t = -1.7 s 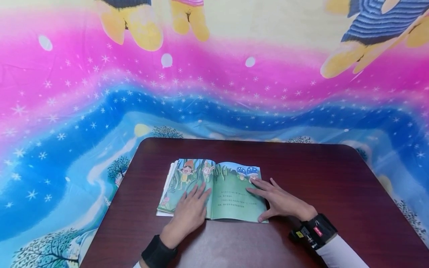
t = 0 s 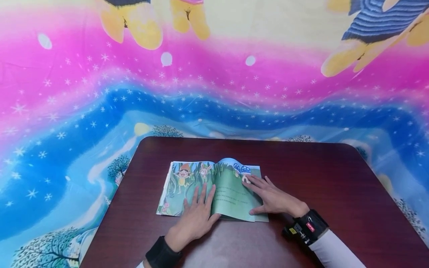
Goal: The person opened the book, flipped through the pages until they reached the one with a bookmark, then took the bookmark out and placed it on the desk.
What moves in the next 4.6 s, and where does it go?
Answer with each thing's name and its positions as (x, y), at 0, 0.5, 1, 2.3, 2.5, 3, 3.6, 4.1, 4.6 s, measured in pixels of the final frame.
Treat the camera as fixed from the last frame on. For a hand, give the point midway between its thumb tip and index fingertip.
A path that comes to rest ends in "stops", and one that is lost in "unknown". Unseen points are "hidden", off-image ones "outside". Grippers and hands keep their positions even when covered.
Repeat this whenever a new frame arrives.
left hand: (220, 200) (214, 199) (199, 194) (198, 195) stops
right hand: (248, 198) (251, 196) (252, 197) (251, 198) (251, 198) (244, 183) (235, 181) (225, 185) (222, 185)

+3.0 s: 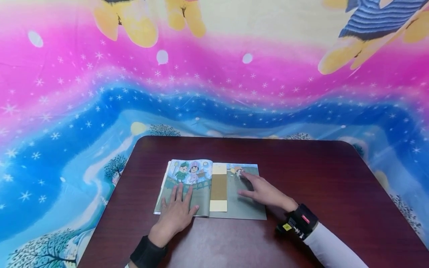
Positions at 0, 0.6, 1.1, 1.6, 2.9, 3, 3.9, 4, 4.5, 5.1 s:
brown and cream bookmark: (219, 187) (219, 187) (218, 186) (218, 186) (228, 179) (229, 180) (255, 180) (259, 180) (273, 181) (286, 184)
right hand: (241, 182) (232, 179) (223, 184) (220, 184) (230, 174) (230, 175) (256, 176) (259, 176) (273, 178) (286, 181)

